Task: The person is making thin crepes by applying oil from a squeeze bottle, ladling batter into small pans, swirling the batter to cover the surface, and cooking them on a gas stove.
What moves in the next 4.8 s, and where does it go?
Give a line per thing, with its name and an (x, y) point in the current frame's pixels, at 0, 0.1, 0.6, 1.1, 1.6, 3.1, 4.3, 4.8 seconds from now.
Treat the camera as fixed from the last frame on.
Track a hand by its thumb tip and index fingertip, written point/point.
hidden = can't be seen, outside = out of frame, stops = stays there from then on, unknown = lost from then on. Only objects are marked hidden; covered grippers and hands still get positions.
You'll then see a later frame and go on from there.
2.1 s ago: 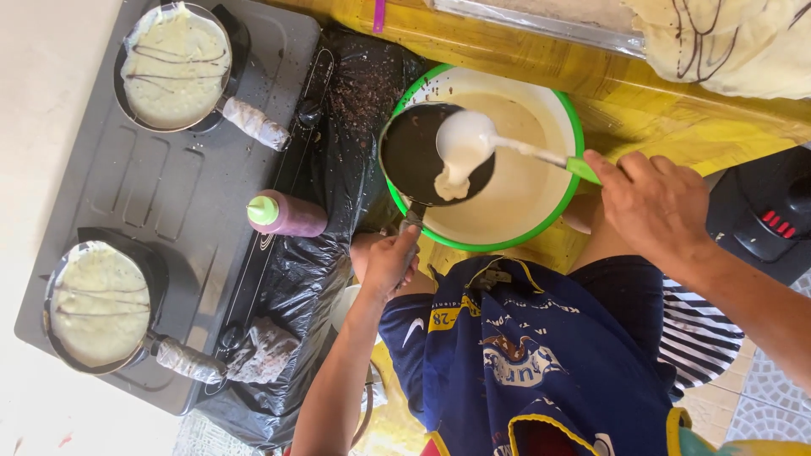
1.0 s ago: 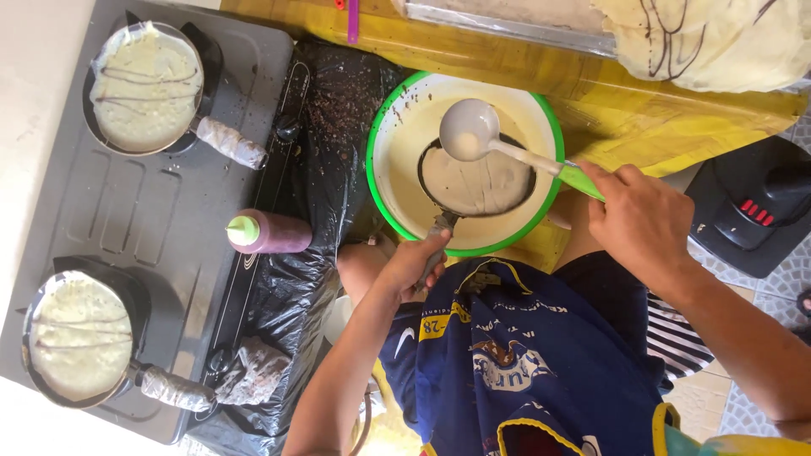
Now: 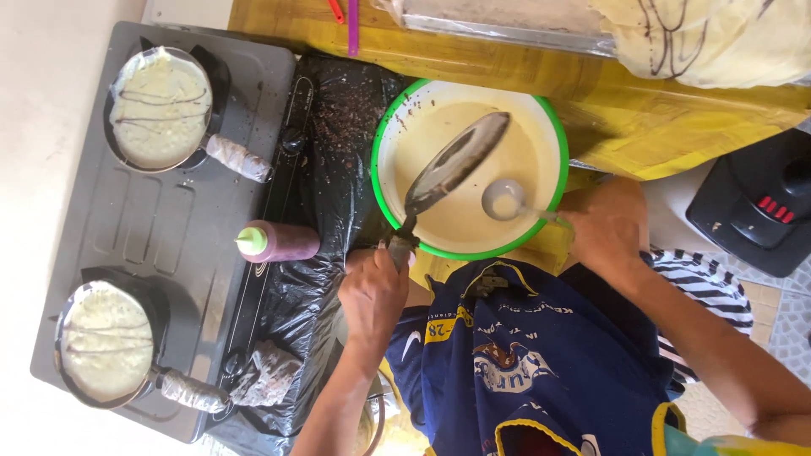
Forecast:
small black frying pan with wrapped handle: (457, 162) (466, 162) (454, 185) (446, 175) (416, 182) (216, 184) (92, 359) (92, 359)
small black frying pan with wrapped handle: (106, 342) (106, 342) (106, 342) (106, 342) (106, 342) (5, 372) outside outside
ladle with green handle: (535, 212) (529, 217) (532, 224) (542, 228) stops
left hand: (406, 254)/(388, 270) (408, 260)/(392, 276) (417, 266)/(406, 281) (426, 261)/(418, 270) (418, 256)/(416, 263) (283, 289)/(305, 297) unknown
right hand: (580, 231)/(569, 217) (570, 235)/(564, 231) (550, 238)/(544, 228) (428, 285)/(421, 274) (174, 353)/(209, 342) (132, 413)/(149, 402) (736, 95)/(769, 33) (635, 85)/(652, 65)

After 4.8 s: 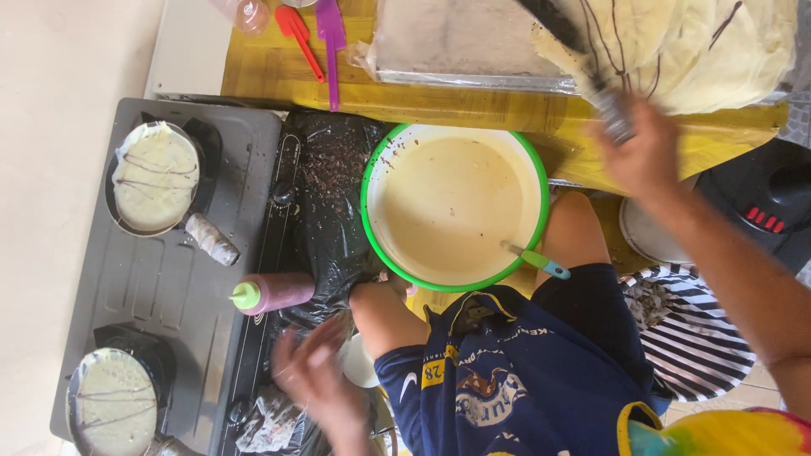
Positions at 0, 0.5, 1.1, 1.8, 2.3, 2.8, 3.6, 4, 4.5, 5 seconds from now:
small black frying pan with wrapped handle: (554, 23) (157, 378) (301, 323) (432, 251) (130, 374) (264, 278) (399, 231) (418, 212) (388, 222) (420, 198)
ladle with green handle: (530, 257) (530, 257) (530, 257) (530, 257) (530, 257) (530, 257) (538, 205) (479, 204) (454, 185) (456, 211)
squeeze bottle with green nozzle: (275, 291) (275, 291) (381, 273) (537, 234) (326, 268) (305, 286) (275, 311) stops
left hand: (320, 353)/(305, 339) (340, 401)/(341, 397) (384, 401)/(382, 422) (463, 338)/(448, 354) (320, 417)/(314, 418) (372, 385)/(372, 399) (399, 300)/(384, 328) (400, 274)/(408, 297) (407, 304)/(424, 315) (429, 274)/(438, 293)
right hand: (597, 122)/(610, 103) (331, 314)/(338, 306) (353, 308)/(365, 245) (514, 263)/(525, 219) (332, 301)/(315, 253) (424, 278)/(423, 263) (609, 220)/(581, 190) (574, 214)/(538, 202) (551, 198)/(512, 189) (565, 229)/(523, 214)

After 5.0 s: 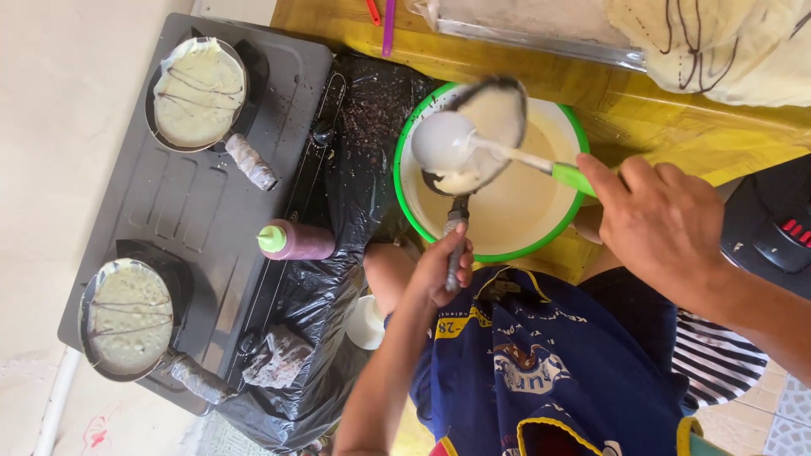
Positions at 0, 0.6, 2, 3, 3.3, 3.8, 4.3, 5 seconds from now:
small black frying pan with wrapped handle: (475, 137) (513, 155) (462, 175) (198, 88) (199, 89) (201, 99) stops
small black frying pan with wrapped handle: (196, 94) (196, 94) (196, 94) outside (555, 87) outside outside (136, 344)
ladle with green handle: (513, 153) (594, 122) (563, 226) (574, 232) stops
left hand: (462, 226)/(468, 248) (479, 263)/(462, 275) (441, 265)/(423, 278) (258, 138)/(280, 153) (224, 152)/(266, 151) (466, 233)/(489, 240) (485, 221)/(482, 212) (299, 375)/(309, 383)
right hand: (628, 183)/(586, 162) (666, 193)/(653, 144) (588, 239)/(580, 223) (437, 59)/(408, 79) (633, 195)/(599, 194) (772, 130)/outside (699, 116)/(727, 93) (297, 275)/(290, 210)

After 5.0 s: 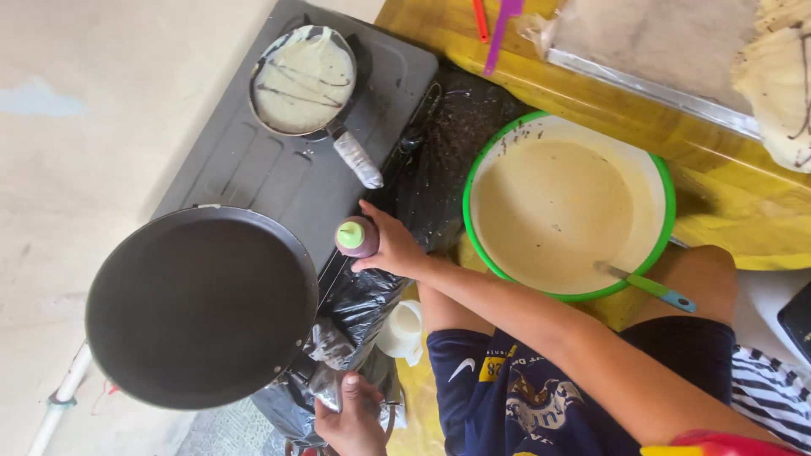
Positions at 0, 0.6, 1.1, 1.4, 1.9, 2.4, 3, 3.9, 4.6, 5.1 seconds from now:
small black frying pan with wrapped handle: (201, 308) (555, 243) (605, 233) (577, 215) (191, 264) (502, 215) (545, 204) (541, 184) (629, 221) (653, 210)
ladle with green handle: (641, 282) (641, 282) (641, 282) (641, 282) (641, 282) (620, 270) (686, 229) (645, 183) (657, 209) (687, 209)
squeeze bottle with green nozzle: (359, 237) (651, 293) (708, 250) (717, 248) (377, 235) (377, 225) stops
left hand: (348, 370)/(354, 380) (531, 337)/(514, 355) (568, 327)/(541, 341) (540, 316)/(523, 331) (353, 348)/(345, 365) (485, 323)/(467, 337) (494, 273)/(465, 281) (510, 283)/(520, 297) (562, 281)/(539, 305) (567, 304)/(547, 320)
right hand: (357, 270)/(363, 205) (598, 306)/(609, 247) (656, 268)/(688, 232) (651, 234)/(685, 206) (378, 259)/(376, 214) (629, 275)/(634, 272) (764, 260)/(755, 234) (726, 243)/(725, 212) (730, 276)/(731, 242) (793, 294)/(787, 256)

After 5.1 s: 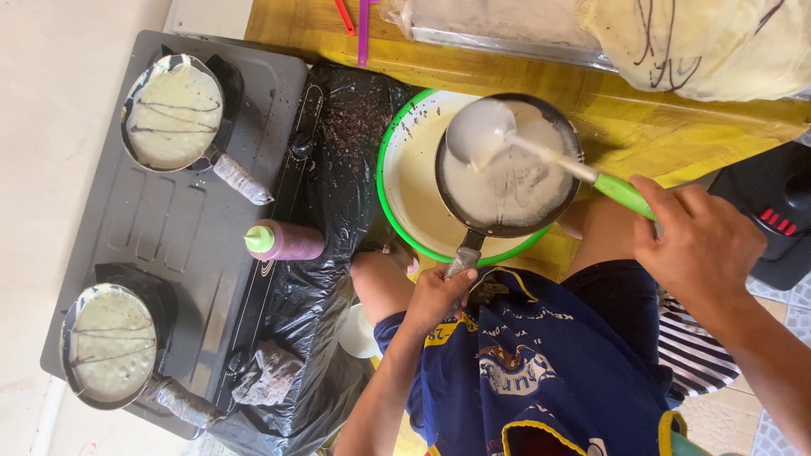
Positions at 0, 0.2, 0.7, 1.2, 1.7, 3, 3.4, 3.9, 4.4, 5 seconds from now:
small black frying pan with wrapped handle: (110, 346) (110, 346) (110, 346) (110, 346) (110, 346) (640, 29) (682, 9) (600, 1) (231, 263) (283, 291)
small black frying pan with wrapped handle: (507, 165) (501, 171) (465, 171) (447, 190) (455, 179) (120, 342) stops
ladle with green handle: (551, 155) (584, 128) (536, 222) (539, 231) (556, 231) stops
squeeze bottle with green nozzle: (286, 241) (286, 241) (286, 241) (286, 241) (286, 241) (286, 241) (286, 241) (286, 241) (312, 237) (346, 233)
left hand: (475, 270)/(463, 289) (463, 267)/(448, 285) (401, 265)/(385, 276) (412, 266)/(392, 281) (462, 276)/(459, 282) unknown
right hand: (655, 210)/(640, 177) (662, 195)/(662, 158) (574, 238)/(564, 231) (561, 244)/(545, 230) (223, 388)/(257, 355) (649, 192)/(640, 186) (747, 126)/(765, 74) (690, 108)/(706, 58) (379, 296)/(379, 314) (338, 256)/(348, 201)

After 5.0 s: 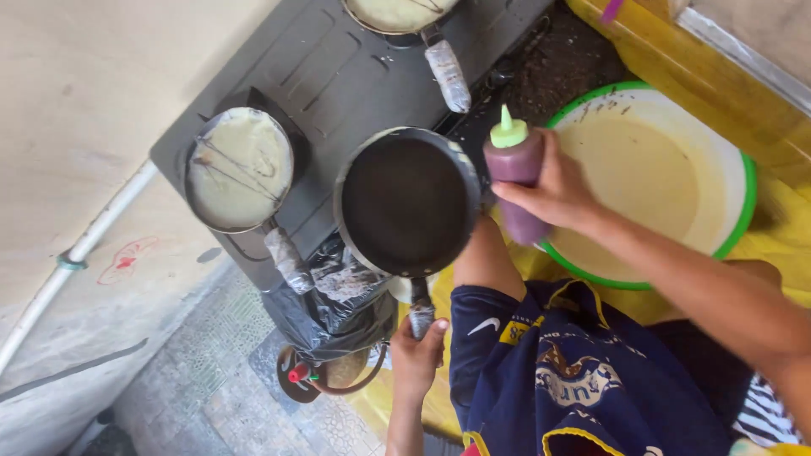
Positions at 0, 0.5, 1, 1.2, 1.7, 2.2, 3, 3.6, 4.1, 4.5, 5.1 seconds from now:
small black frying pan with wrapped handle: (407, 203) (618, 226) (585, 184) (392, 153) (399, 174) (592, 212) (615, 165) (619, 141) (682, 214) (687, 210) (666, 159)
ladle with green handle: (692, 287) (692, 287) (692, 287) (692, 287) (692, 287) (715, 247) (728, 204) (758, 207) (736, 221) (796, 226) (680, 267)
squeeze bottle with green nozzle: (517, 180) (710, 290) (734, 210) (561, 161) (485, 169) (425, 175) stops
left hand: (446, 317)/(437, 332) (572, 319)/(551, 324) (542, 296)/(521, 311) (445, 301)/(436, 305) (450, 316)/(447, 324) (533, 282)/(501, 298) (563, 224)/(544, 252) (587, 255)/(577, 274) (622, 255)/(589, 285) (603, 276)/(579, 291) (568, 228)/(545, 235)
right hand: (494, 198)/(528, 149) (652, 282)/(679, 247) (677, 200)/(719, 164) (540, 188)/(571, 123) (511, 228)/(508, 206) (764, 264)/(746, 286) outside/(801, 251) outside (785, 303)/(804, 267) outside (707, 305)/(703, 293)

